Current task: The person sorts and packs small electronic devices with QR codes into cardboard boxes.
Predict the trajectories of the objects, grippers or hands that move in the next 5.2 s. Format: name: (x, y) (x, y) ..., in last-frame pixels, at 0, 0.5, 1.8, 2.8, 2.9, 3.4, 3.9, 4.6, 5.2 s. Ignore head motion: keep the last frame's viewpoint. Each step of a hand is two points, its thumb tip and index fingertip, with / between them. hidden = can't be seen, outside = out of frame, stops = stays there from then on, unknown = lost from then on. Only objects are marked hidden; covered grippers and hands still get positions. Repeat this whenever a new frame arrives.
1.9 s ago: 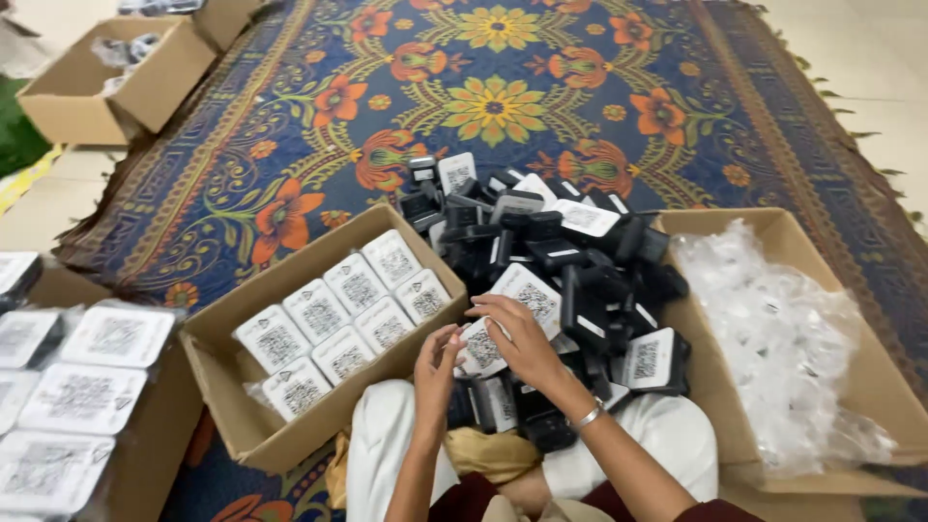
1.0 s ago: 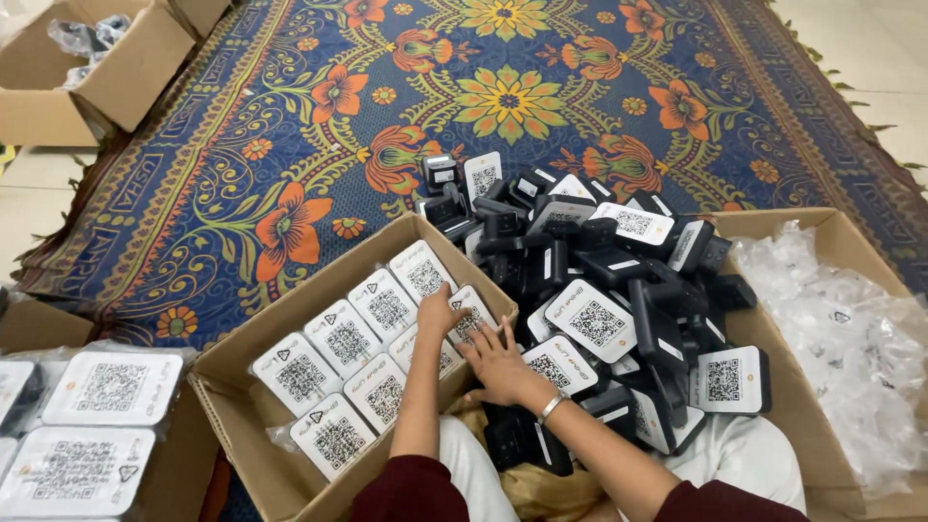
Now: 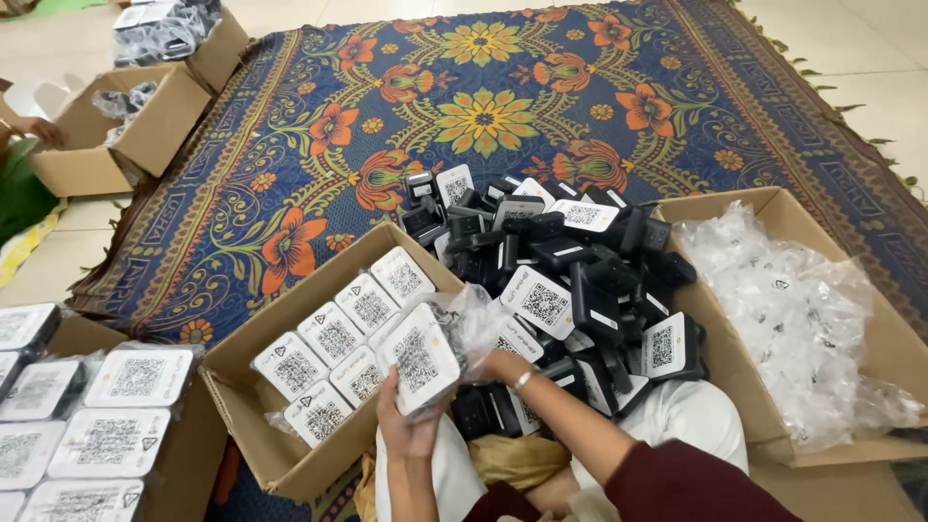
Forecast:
black device with white QR face: (419, 358) (518, 391) (566, 413) (530, 337) (525, 342) stops
clear plastic bag: (442, 342) (536, 389) (503, 394) (458, 357) (473, 356) (664, 336) (733, 344) (726, 345) hidden
left hand: (394, 370)/(412, 350) (476, 385)/(483, 369) (449, 371)/(474, 372) (386, 385)/(398, 357) (410, 379)/(419, 355) (666, 384)/(667, 365) (705, 389)/(717, 382) (675, 381)/(674, 359) (551, 359)/(551, 332)
right hand: (449, 384)/(442, 366) (623, 371)/(598, 371) (600, 406)/(595, 391) (539, 378)/(543, 327) (548, 381)/(557, 328) (696, 392)/(703, 362) (729, 358)/(711, 326) (694, 354)/(695, 336) (654, 311)/(644, 298)

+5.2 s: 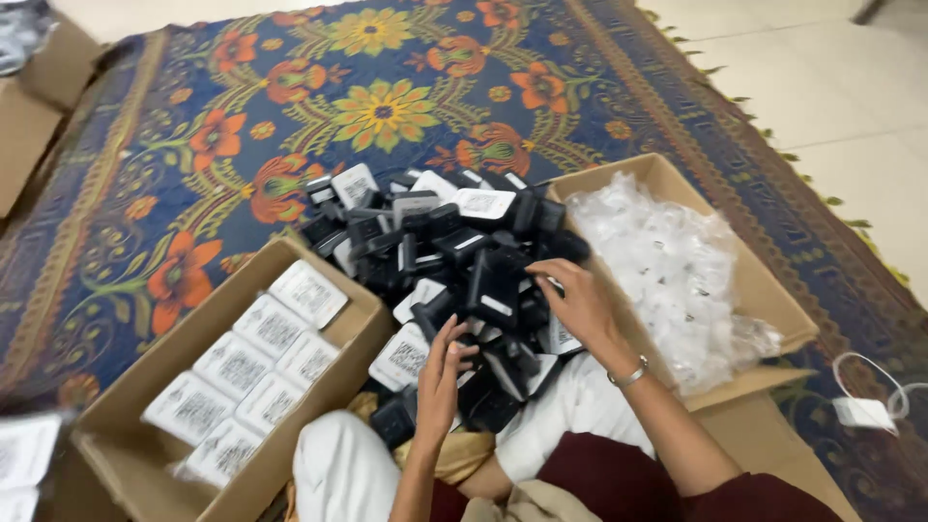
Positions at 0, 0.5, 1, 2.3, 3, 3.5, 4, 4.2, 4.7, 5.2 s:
black device with white QR face: (307, 360) (307, 360) (325, 366) (388, 384) (416, 396) (424, 401) (449, 417) (447, 414) (481, 342) (432, 245)
clear plastic bag: (307, 360) (307, 360) (326, 366) (413, 370) (432, 389) (441, 393) (454, 407) (450, 405) (385, 374) (352, 340)
left hand: (449, 344)/(450, 318) (289, 344)/(279, 335) (327, 338)/(314, 326) (327, 385)/(363, 367) (352, 384)/(387, 364) (361, 384)/(393, 367) (384, 384)/(421, 374) (372, 377)/(418, 367) (310, 390)/(347, 363) (295, 404)/(315, 387)
right hand: (540, 284)/(531, 272) (327, 389)/(310, 360) (335, 394)/(313, 352) (471, 395)/(459, 386) (487, 383)/(499, 376) (495, 401)/(485, 374) (466, 420)/(468, 388) (472, 414)/(473, 398) (508, 332)/(492, 327) (439, 266)/(428, 244)

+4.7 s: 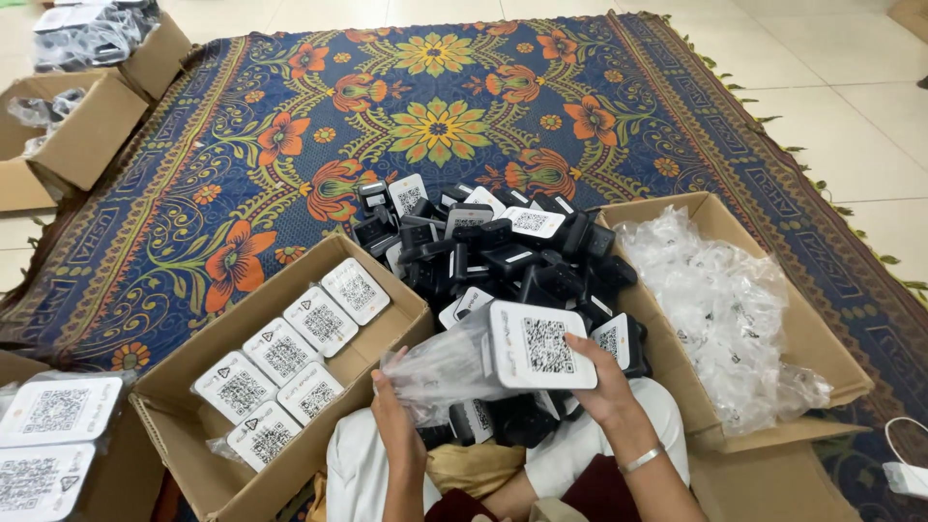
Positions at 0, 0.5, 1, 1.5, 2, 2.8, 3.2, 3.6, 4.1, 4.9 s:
black device with white QR face: (541, 345) (501, 245) (487, 265) stops
clear plastic bag: (442, 367) (409, 332) (477, 334) (644, 376) (654, 306) (647, 331) hidden hidden hidden hidden
left hand: (374, 371)/(407, 351) (353, 385)/(370, 373) (433, 371)/(429, 350) (625, 395)/(616, 359) (613, 392)/(600, 357) (567, 405)/(557, 375) (539, 395)/(528, 367) (456, 374)/(444, 350) (332, 372)/(318, 358) (331, 373)/(307, 365)
right hand: (571, 338)/(553, 332) (506, 267)/(498, 245) (525, 306)/(513, 276) (665, 386)/(659, 362) (634, 293)/(630, 293) (627, 332)/(613, 334) (648, 311)/(645, 300) (492, 313)/(486, 305) (346, 375)/(346, 361) (349, 380)/(354, 367)

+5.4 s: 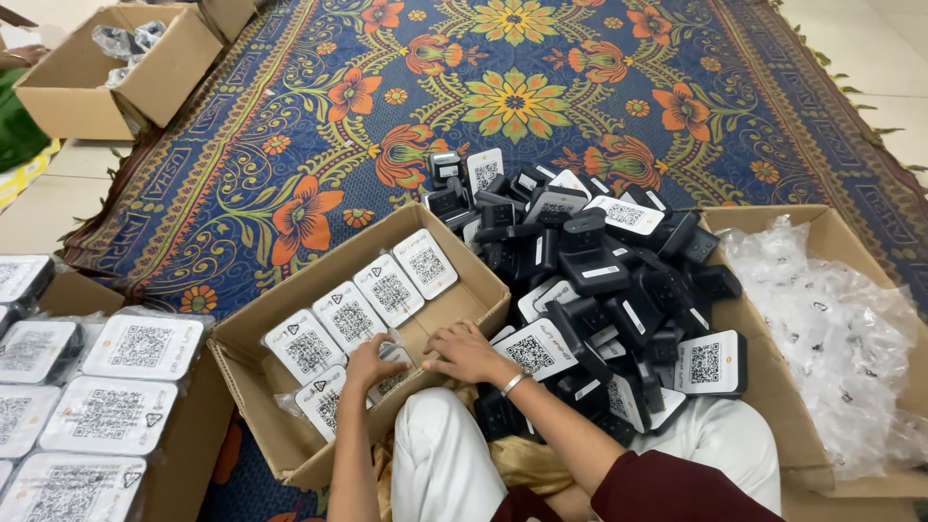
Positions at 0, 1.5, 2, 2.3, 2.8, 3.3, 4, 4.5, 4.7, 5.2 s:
black device with white QR face: (386, 370) (546, 398) (562, 403) (578, 405) (607, 417) (615, 423) (678, 409) (696, 370) (677, 358) (647, 373)
clear plastic bag: (386, 370) (573, 392) (596, 398) (596, 402) (622, 413) (616, 413) (533, 371) (548, 354) (553, 355) (578, 363)
left hand: (410, 366)/(390, 344) (488, 369)/(509, 362) (513, 366)/(524, 364) (526, 362)/(543, 357) (551, 364)/(575, 356) (540, 363)/(562, 362) (449, 349)/(476, 343) (475, 361)/(489, 359) (481, 364)/(492, 363) (511, 367)/(516, 358)
right hand: (426, 366)/(429, 351) (741, 405)/(709, 393) (698, 409)/(686, 409) (664, 434)/(650, 404) (641, 436)/(641, 397) (661, 434)/(646, 409) (723, 423)/(695, 402) (693, 397)/(711, 388) (657, 391)/(679, 377) (608, 403)/(646, 366)

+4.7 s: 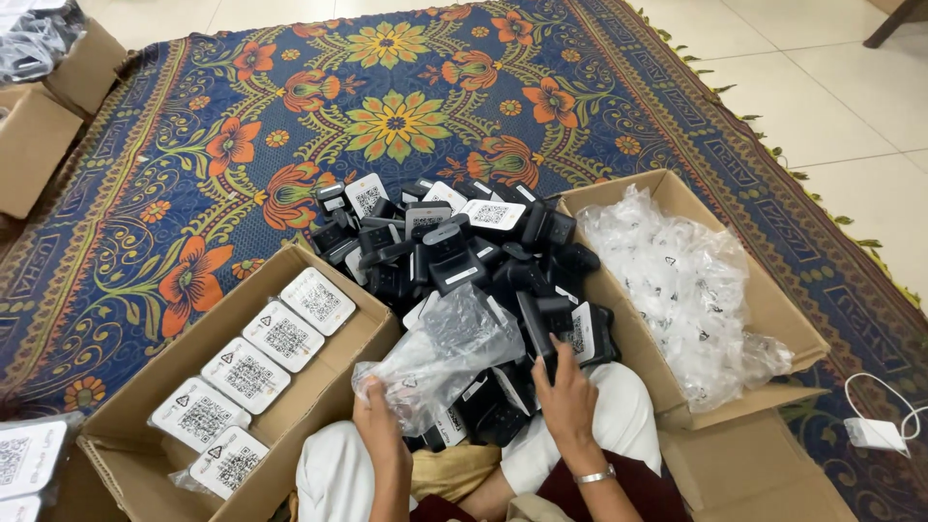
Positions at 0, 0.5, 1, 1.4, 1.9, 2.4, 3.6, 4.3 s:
black device with white QR face: (544, 326) (528, 346) (529, 349) (530, 351) (530, 351) (530, 351) hidden hidden
black device with white QR face: (229, 463) (229, 463) (229, 463) (229, 463) (229, 463) (229, 463) (229, 463) (247, 457)
clear plastic bag: (441, 352) (461, 354) (521, 343) (594, 353) (631, 275) (608, 292) hidden hidden
left hand: (371, 380)/(385, 375) (397, 375)/(405, 364) (458, 356)/(460, 344) (585, 364)/(584, 346) (623, 348)/(614, 327) (593, 347)/(585, 326) (429, 347)/(423, 327) (250, 419)/(207, 424)
right hand: (536, 360)/(552, 343) (502, 384)/(528, 340) (546, 400)/(577, 344) (595, 394)/(599, 368) (627, 280)/(626, 268) (600, 299)/(595, 296) (434, 308)/(421, 300) (290, 417)/(297, 404)

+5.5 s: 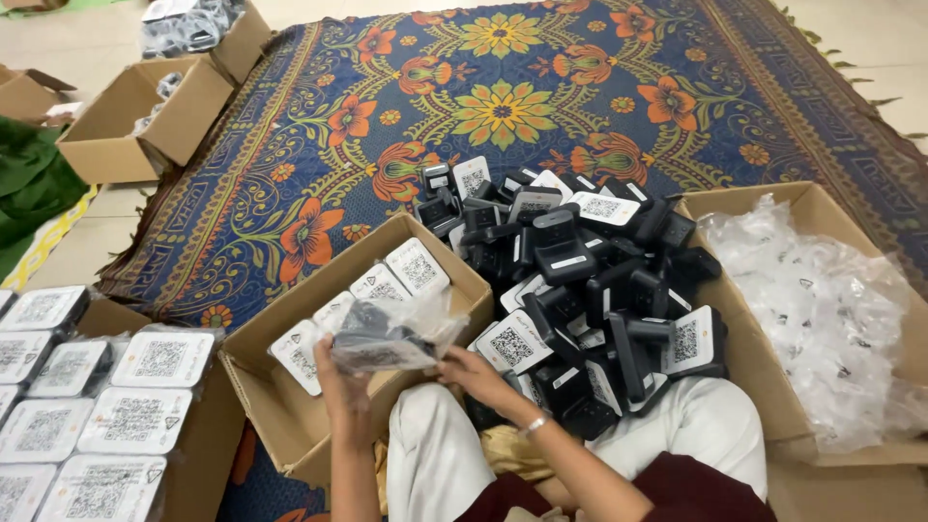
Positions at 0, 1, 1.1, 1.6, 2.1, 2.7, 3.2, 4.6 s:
black device with white QR face: (380, 345) (479, 370) (479, 373) (497, 378) (547, 390) (668, 328) (612, 234) (642, 246)
clear plastic bag: (397, 332) (510, 351) (512, 353) (518, 372) (546, 374) (504, 331) (498, 330) (754, 317)
left hand: (327, 343)/(336, 337) (420, 361)/(431, 351) (422, 361)/(436, 351) (436, 364)/(450, 354) (471, 363)/(485, 353) (442, 351)/(448, 331) (441, 357)/(448, 341) (676, 382)/(665, 347)
right hand: (437, 372)/(432, 357) (589, 364)/(588, 355) (601, 359)/(597, 349) (567, 403)/(555, 369) (570, 396)/(567, 371) (700, 319)/(685, 310) (597, 245)/(598, 229) (722, 319)/(712, 324)

